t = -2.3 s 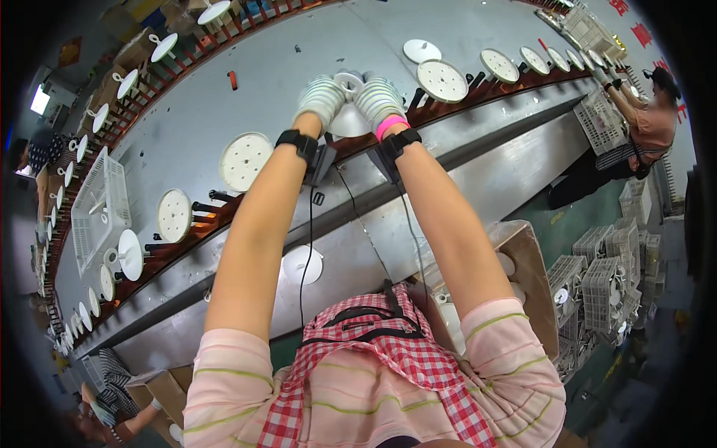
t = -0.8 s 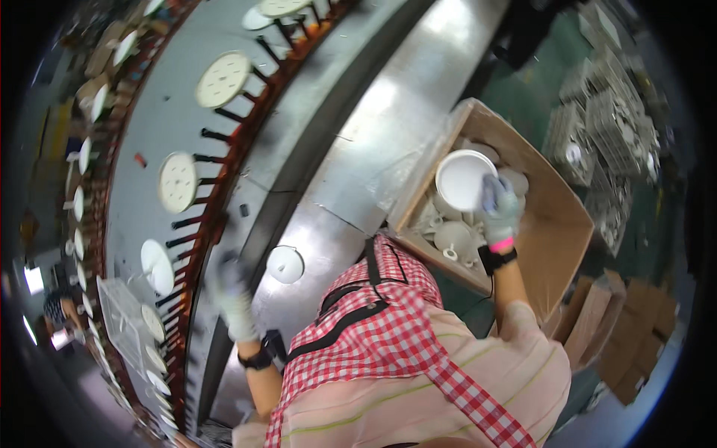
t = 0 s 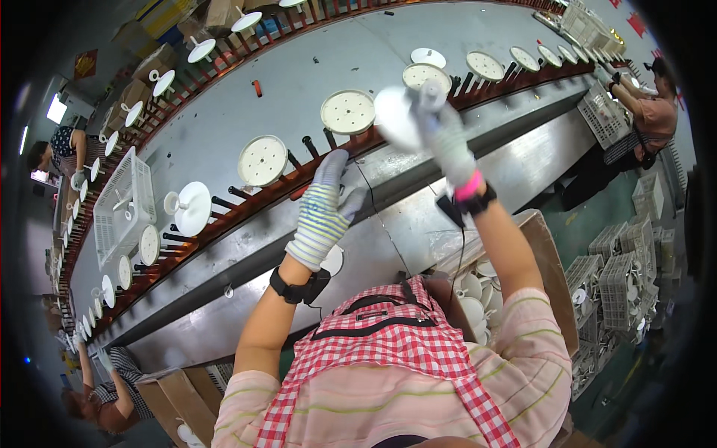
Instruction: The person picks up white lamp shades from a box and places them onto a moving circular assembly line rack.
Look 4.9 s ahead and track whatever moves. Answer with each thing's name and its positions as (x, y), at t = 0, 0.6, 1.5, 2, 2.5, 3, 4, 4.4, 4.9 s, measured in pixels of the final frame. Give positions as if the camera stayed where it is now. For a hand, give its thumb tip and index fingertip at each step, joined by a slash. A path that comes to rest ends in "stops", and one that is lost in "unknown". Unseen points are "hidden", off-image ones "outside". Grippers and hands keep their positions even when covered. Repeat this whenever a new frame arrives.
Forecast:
white lamp shade with ring: (403, 116) (341, 118) (139, 271) stops
white lamp shade with ring: hidden hidden hidden hidden (477, 146) (384, 87) (285, 135) (233, 140) (103, 279)
left hand: (361, 189)/(345, 152) (350, 96)/(341, 89) (228, 162)/(217, 147) (280, 245)/(272, 222) (281, 254)/(272, 235) (296, 228)/(291, 208) (283, 120)/(282, 117) (235, 134)/(227, 132) (214, 239)/(200, 230)
right hand: (415, 104)/(411, 95) (370, 94)/(371, 88) (388, 218)/(387, 206) (492, 283)/(496, 281) (521, 179)/(531, 163) (407, 65)/(401, 55) (328, 152)/(331, 146) (520, 270)/(521, 271) (540, 293)/(543, 291)

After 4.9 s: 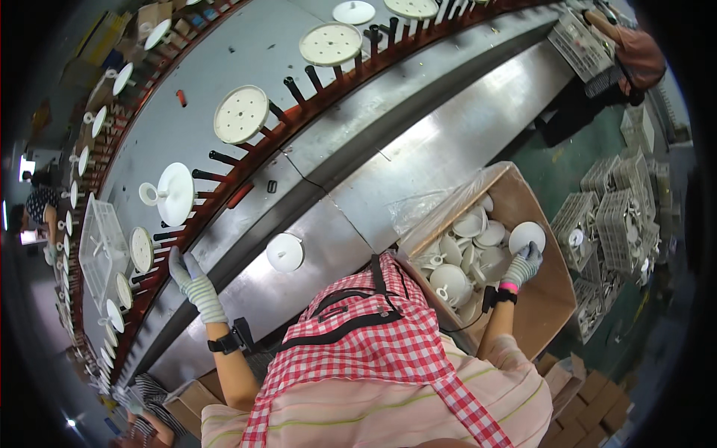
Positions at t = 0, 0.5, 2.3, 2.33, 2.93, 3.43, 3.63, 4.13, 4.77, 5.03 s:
white lamp shade with ring: (527, 239) (330, 31) (107, 326) stops
white lamp shade with ring: hidden hidden (476, 251) (477, 250) (358, 205) (265, 140) (286, 51) (255, 90) (233, 119) (130, 277)
left hand: (186, 251)/(173, 245) (204, 257)/(202, 250) (180, 178)/(178, 172) (186, 184)/(183, 177) (328, 214)/(338, 199) (300, 185)/(315, 175) (285, 200)/(301, 186) (287, 46)/(285, 47) (230, 108)/(223, 99) (243, 232)/(237, 218)
right hand: (527, 242)/(530, 239) (399, 2)/outside (472, 250)/(482, 247) (468, 257)/(478, 255) (421, 189)/(414, 184) (343, 103)/(350, 77) (347, 21)/(361, 8) (320, 55)/(323, 40) (241, 107)/(250, 93) (422, 182)/(415, 197)

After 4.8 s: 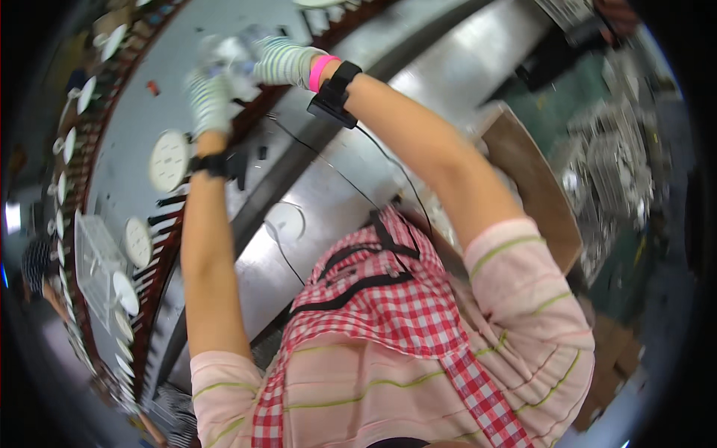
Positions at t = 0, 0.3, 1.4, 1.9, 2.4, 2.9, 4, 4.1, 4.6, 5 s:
white lamp shade with ring: (233, 67) (121, 283) stops
white lamp shade with ring: hidden hidden (484, 68) outside (295, 9) (259, 58) (177, 115) (174, 119) (166, 174) (136, 322)
white lamp shade with ring: hidden hidden hidden hidden hidden hidden hidden hidden (503, 145) outside
left hand: (224, 64)/(213, 59) (251, 203)/(241, 188) (300, 242)/(296, 233) (293, 242)/(290, 235) (299, 124)/(302, 109) (290, 28)/(278, 29) (147, 125)/(156, 128) (145, 128)/(153, 132) (142, 183)/(153, 182) (153, 216)/(158, 213)
right hand: (239, 57)/(245, 45) (445, 122)/(437, 140) (492, 66)/(500, 64) outside outside (278, 26)/(284, 16) (416, 188)/(414, 182) (413, 188)/(411, 182) (524, 142)/(523, 134) outside

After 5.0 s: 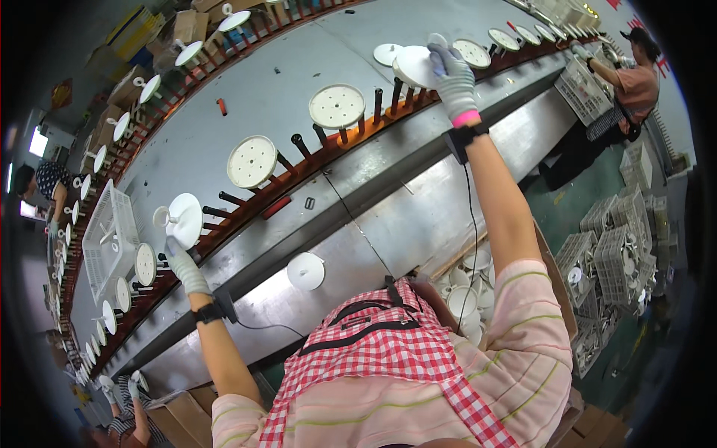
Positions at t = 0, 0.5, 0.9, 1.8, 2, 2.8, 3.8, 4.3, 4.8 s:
white lamp shade with ring: (418, 66) (390, 88) (336, 121) (250, 184) (246, 189) (193, 249) (141, 271) (141, 297) (122, 334)
left hand: (170, 236)/(174, 234) (245, 227)/(253, 220) (320, 77)/(317, 74) (248, 188)/(238, 173) (259, 194)/(240, 178) (207, 233)/(197, 228) (148, 287)/(144, 283) (145, 307)/(146, 301) (350, 302)/(347, 269)
right hand: (433, 56)/(431, 46) (401, 73)/(391, 63) (360, 96)/(348, 89) (261, 148)/(262, 126) (258, 148)/(260, 133) (204, 180)/(223, 171) (479, 272)/(480, 270) (457, 265)/(463, 262) (490, 250)/(492, 237)

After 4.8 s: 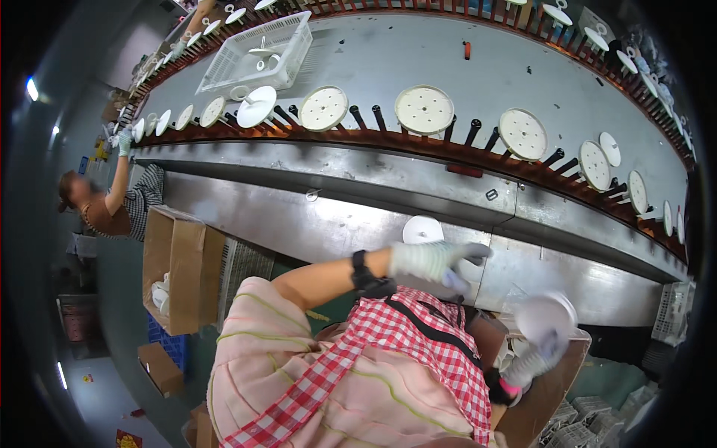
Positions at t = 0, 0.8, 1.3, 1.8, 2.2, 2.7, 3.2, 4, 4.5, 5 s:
white lamp shade with ring: (546, 318) (487, 124) (447, 119) (438, 106) (416, 84) (398, 82) (398, 82) (398, 82) (398, 82) hidden
white lamp shade with ring: hidden hidden hidden hidden hidden (536, 382) (630, 207) (512, 132) (452, 123) (443, 109)
left hand: (464, 274)/(483, 250) (461, 103)/(460, 93) (454, 100)/(445, 87) (383, 92)/(380, 90) (355, 81)/(337, 79) (467, 203)/(467, 203) (594, 198)/(585, 173) (511, 129)/(507, 117) (452, 106)/(452, 100) (453, 120)/(453, 133)
right hand: (547, 339)/(553, 332) (496, 115)/(501, 105) (455, 86)/(456, 88) (431, 128)/(434, 108) (541, 347)/(540, 348) (509, 393)/(514, 396) (611, 224)/(613, 211) (520, 117)/(523, 124) (545, 231)/(534, 230) (505, 379)/(503, 382)

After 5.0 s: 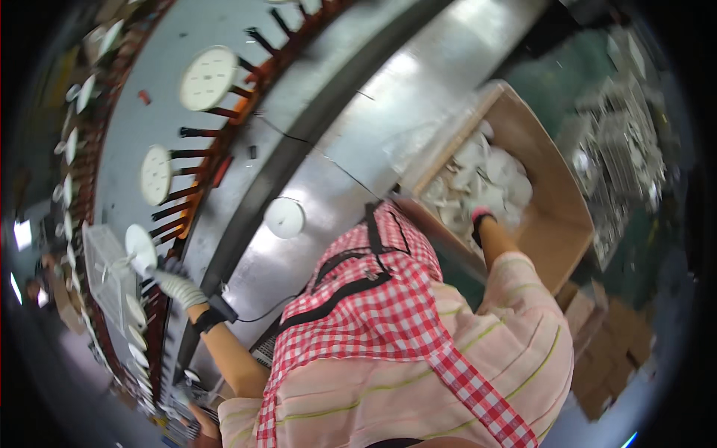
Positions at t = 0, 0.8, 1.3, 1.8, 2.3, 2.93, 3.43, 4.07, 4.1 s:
white lamp shade with ring: (140, 249) (153, 438) (153, 438) (153, 438) hidden hidden hidden hidden hidden
white lamp shade with ring: hidden (261, 336) (131, 307) (134, 342) (123, 371) (140, 418) stops
white lamp shade with ring: hidden hidden hidden hidden hidden hidden (351, 295) (377, 268) (370, 271)
left hand: (142, 289)/(155, 276) (221, 341)/(216, 329) (107, 285)/(113, 266) (123, 281)/(117, 279) (109, 311)/(107, 314) (132, 349)/(140, 341) (312, 324)/(295, 274) (353, 291)/(358, 262) (345, 284)/(349, 259)
right hand: (443, 198)/(446, 196) (235, 348)/(219, 323) (119, 277)/(123, 248) (113, 288)/(117, 270) (280, 317)/(293, 318) (414, 241)/(414, 237) (358, 268)/(352, 255) (396, 268)/(391, 257) (388, 273)/(385, 261)

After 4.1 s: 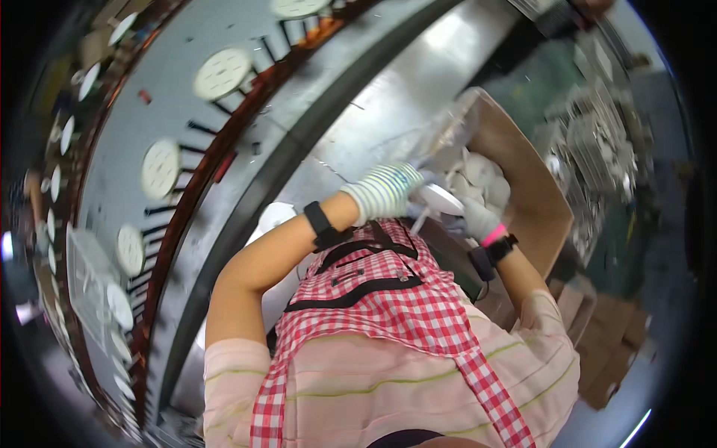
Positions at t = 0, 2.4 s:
left hand: (422, 199)/(428, 177) (298, 203)/(292, 185)
right hand: (450, 214)/(447, 204) (418, 202)/(421, 185)

